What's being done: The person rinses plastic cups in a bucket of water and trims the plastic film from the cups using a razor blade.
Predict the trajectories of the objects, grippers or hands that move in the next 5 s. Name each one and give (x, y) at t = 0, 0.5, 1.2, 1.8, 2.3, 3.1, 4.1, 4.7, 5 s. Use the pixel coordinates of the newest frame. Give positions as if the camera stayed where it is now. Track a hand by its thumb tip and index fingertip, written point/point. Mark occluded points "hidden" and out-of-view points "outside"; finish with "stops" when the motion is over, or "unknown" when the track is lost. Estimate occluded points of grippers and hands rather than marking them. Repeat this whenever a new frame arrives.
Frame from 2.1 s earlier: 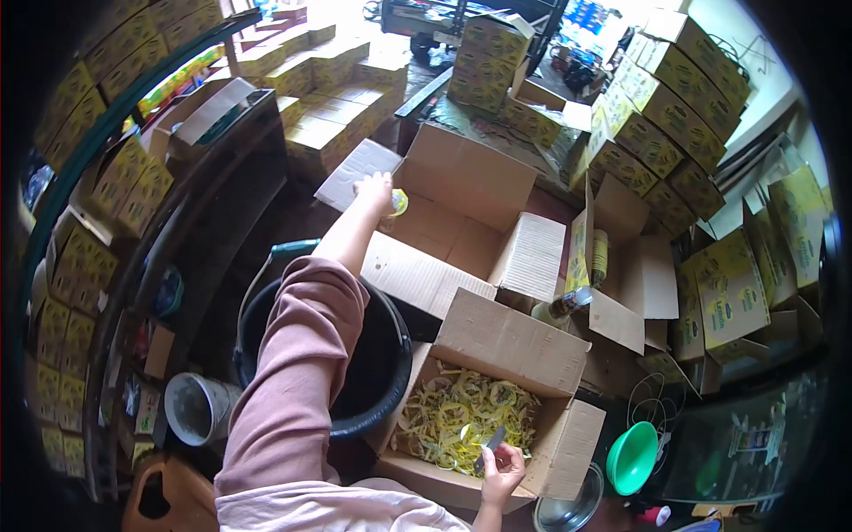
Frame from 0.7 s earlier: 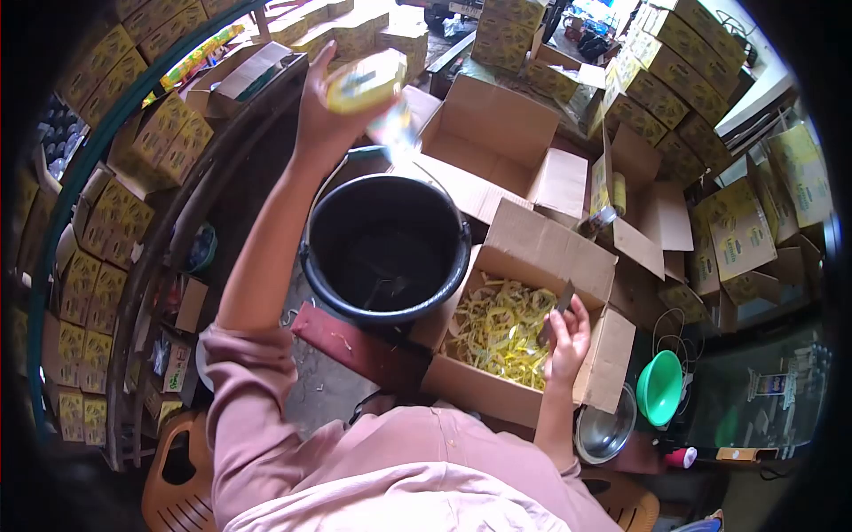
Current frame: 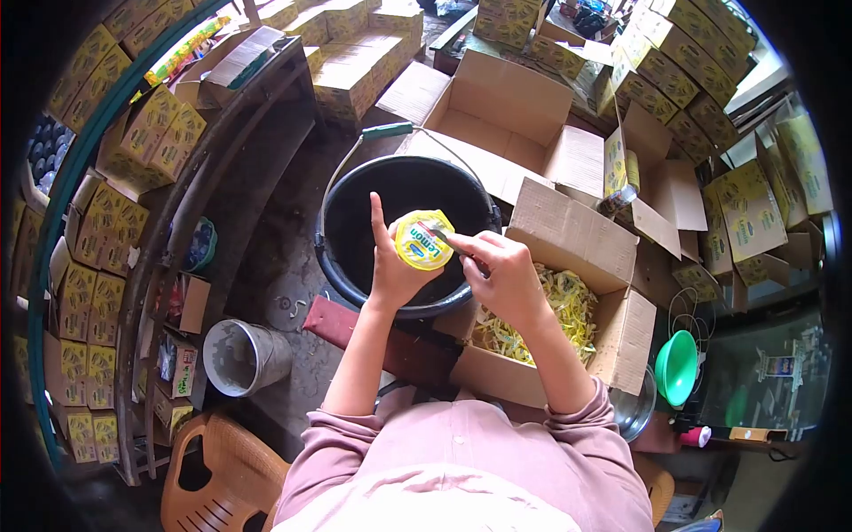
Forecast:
clear plastic cup with yellow film lid: (425, 241) (427, 243) (426, 241) (436, 254) (438, 254) (439, 254) (385, 246) (381, 253) (385, 245)
metal razor blade: (443, 237) (436, 239) (454, 259) (444, 251) (439, 252) (448, 252) (536, 288) (542, 308) (539, 312)
left hand: (446, 257)/(371, 194) (452, 257)/(374, 194) (450, 260)/(375, 196) (448, 279)/(393, 202) (449, 282)/(398, 202) (448, 280)/(402, 204) (410, 259)/(426, 187) (400, 279)/(434, 216) (402, 274)/(439, 211)
right hand: (469, 263)/(451, 238) (453, 260)/(437, 237) (482, 282)/(464, 262) (474, 258)/(448, 253) (469, 258)/(443, 253) (471, 255)/(447, 256) (544, 297)/(532, 279) (555, 324)/(547, 306) (552, 327)/(544, 309)

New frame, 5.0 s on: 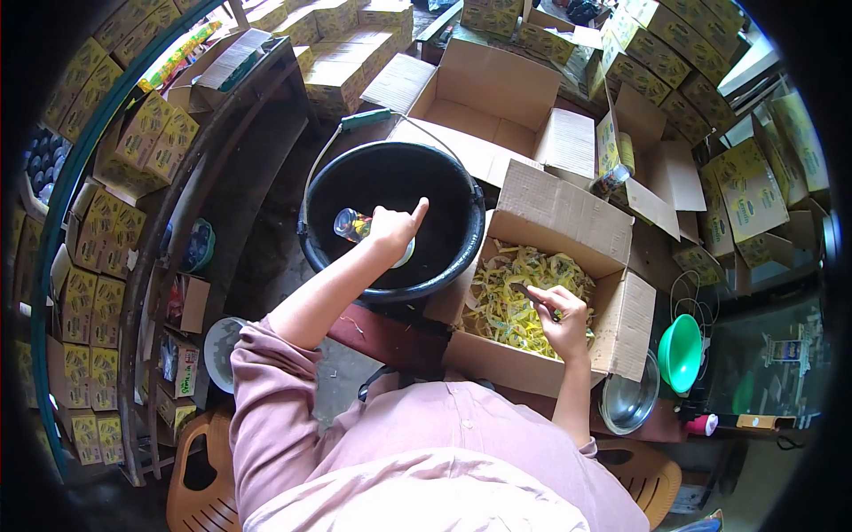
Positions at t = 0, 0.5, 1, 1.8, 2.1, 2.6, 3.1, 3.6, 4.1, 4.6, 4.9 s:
clear plastic cup with yellow film lid: (367, 231) (361, 211) (357, 205) (353, 193) (373, 214) (391, 200) (366, 267) (368, 263) (390, 227) (394, 220) (409, 218)
metal razor blade: (526, 293) (527, 293) (528, 294) (526, 295) (527, 295) (522, 293) (523, 292) (530, 293) (527, 288) (503, 253) (455, 207)
left hand: (386, 260)/(421, 195) (379, 240)/(414, 169) (374, 236)/(411, 163) (382, 218)/(382, 172) (394, 224)/(365, 196) (387, 218)/(382, 167) (371, 272)/(359, 249) (367, 276)/(352, 256) (384, 256)/(369, 230) (397, 211)/(397, 196) (420, 241)/(398, 204)
right hand: (541, 308)/(531, 289) (541, 309)/(533, 290) (540, 310)/(533, 290) (537, 310)/(530, 290) (537, 311)/(530, 291) (537, 310)/(528, 289) (537, 309)/(529, 289) (543, 310)/(536, 288) (539, 305)/(534, 279) (515, 271)/(517, 243) (485, 220)/(476, 201)

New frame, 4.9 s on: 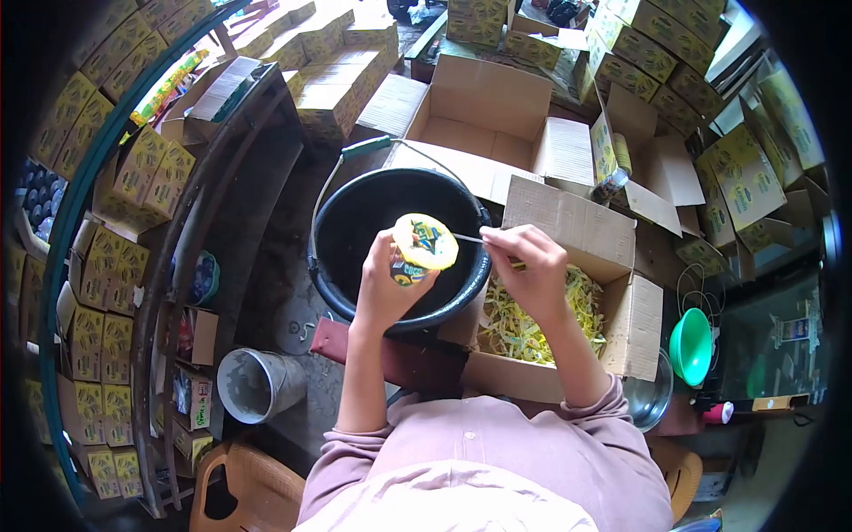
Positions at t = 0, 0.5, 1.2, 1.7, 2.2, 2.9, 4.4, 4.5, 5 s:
clear plastic cup with yellow film lid: (421, 249) (438, 274) (444, 285) (451, 295) (478, 317) (501, 298) stops
metal razor blade: (467, 238) (466, 262) (463, 280) (475, 282) (512, 300) (548, 282) (568, 261) stops
left hand: (434, 271)/(408, 236) (448, 294)/(418, 253) (454, 310)/(431, 269) (463, 331)/(455, 278) (484, 358)/(488, 294) (512, 318)/(490, 268) (508, 345)/(519, 299) (503, 348)/(519, 303) (500, 343)/(516, 298)
right hand: (497, 248)/(488, 230) (496, 277)/(487, 266) (489, 284)/(479, 269) (492, 283)/(484, 260) (531, 300)/(524, 280) (557, 297)/(558, 274) (541, 284)/(543, 259) (539, 285)/(541, 259) (553, 279)/(547, 254)

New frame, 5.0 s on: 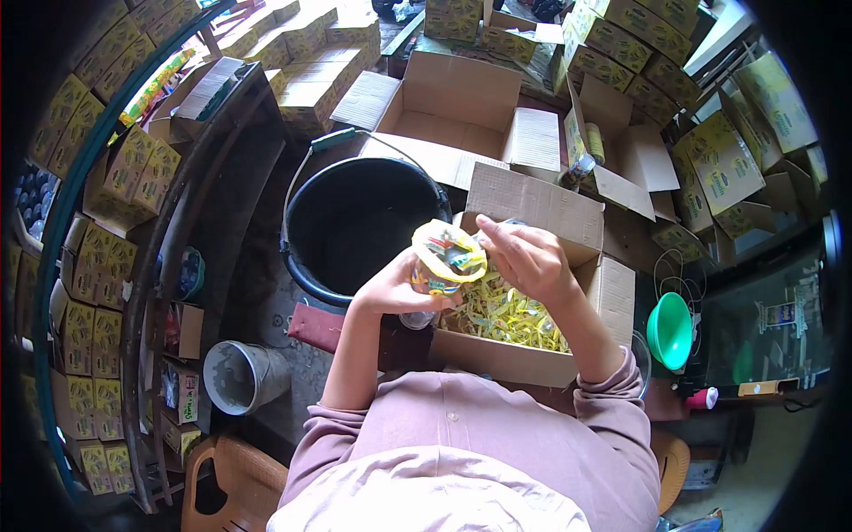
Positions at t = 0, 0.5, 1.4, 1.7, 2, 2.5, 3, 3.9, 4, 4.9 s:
clear plastic cup with yellow film lid: (442, 267) (445, 273) (442, 287) (452, 253) (448, 254) (457, 266) (457, 298) (456, 301) (454, 301) (462, 270)
left hand: (445, 308)/(461, 266) (448, 317)/(464, 285) (418, 314)/(472, 299) (454, 289)/(449, 233) (466, 275)/(446, 234) (469, 299)/(467, 259) (458, 339)/(479, 321) (415, 313)/(476, 329) (411, 308)/(469, 325) (486, 300)/(473, 246)
right hand: (493, 246)/(480, 219) (493, 253)/(482, 223) (479, 260)/(475, 236) (490, 245)/(479, 211) (487, 249)/(474, 214) (487, 255)/(477, 220) (483, 273)/(477, 239) (479, 272)/(471, 258) (479, 272)/(471, 258) (488, 254)/(483, 226)

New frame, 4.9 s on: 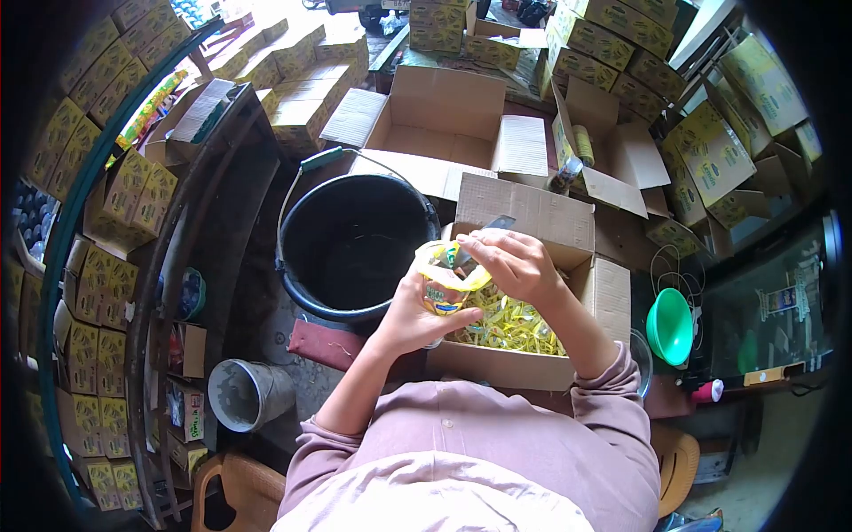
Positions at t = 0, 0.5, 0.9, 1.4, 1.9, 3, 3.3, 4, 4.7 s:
clear plastic cup with yellow film lid: (447, 279) (450, 292) (450, 305) (448, 318) (445, 285) (445, 268) (448, 269) (460, 275) (458, 273)
metal razor blade: (498, 226) (497, 236) (496, 245) (493, 249) (517, 253) (502, 274) (503, 280) (508, 271) (510, 272)
left hand: (472, 307)/(457, 255) (465, 330)/(470, 278) (455, 345)/(473, 317) (420, 347)/(480, 333) (460, 331)/(465, 268) (472, 296)/(435, 237) (475, 294)/(437, 241) (484, 296)/(450, 247) (482, 301)/(454, 244)
right hand: (471, 263)/(462, 236) (479, 274)/(474, 253) (476, 289)/(476, 269) (476, 296)/(485, 289) (539, 278)/(527, 244) (499, 286)/(509, 274) (497, 286)/(507, 277) (504, 284)/(512, 273) (507, 286)/(516, 276)

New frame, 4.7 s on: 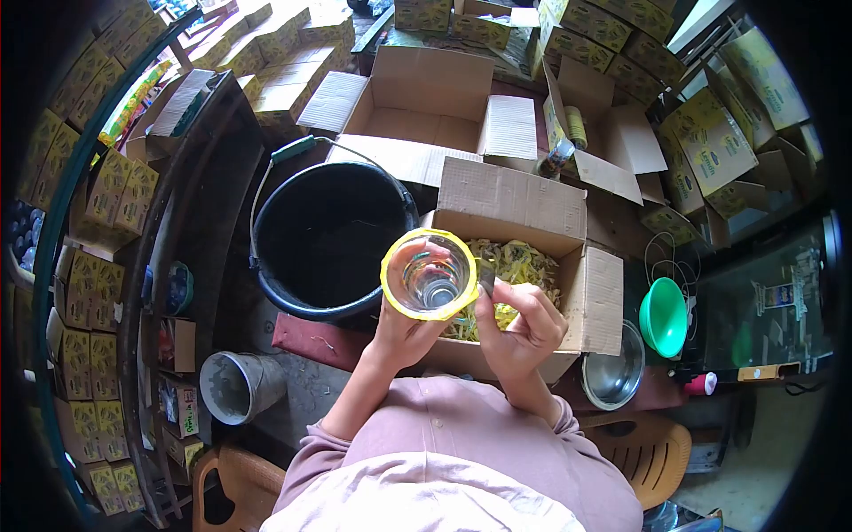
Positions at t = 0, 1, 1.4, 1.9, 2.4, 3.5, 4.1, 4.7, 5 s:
clear plastic cup with yellow film lid: (429, 275) (441, 281) (444, 289) (439, 287) (439, 285) (439, 286) (449, 284) stops
metal razor blade: (486, 277) (493, 264) (495, 262) (486, 262) (488, 271) (485, 282) (504, 266) (499, 279) (496, 285)
left hand: (457, 306)/(424, 244) (466, 310)/(436, 248) (461, 325)/(447, 257) (451, 326)/(444, 257) (465, 328)/(446, 256) (465, 332)/(445, 258) (469, 329)/(459, 255) (474, 323)/(458, 249) (474, 319)/(455, 249)
right hand: (483, 291)/(492, 282) (485, 285)/(495, 280) (490, 284)/(499, 274) (483, 283)/(491, 273) (484, 289)/(493, 278) (486, 290)/(492, 279) (500, 283)/(509, 275) (495, 293)/(506, 285) (491, 296)/(502, 289)

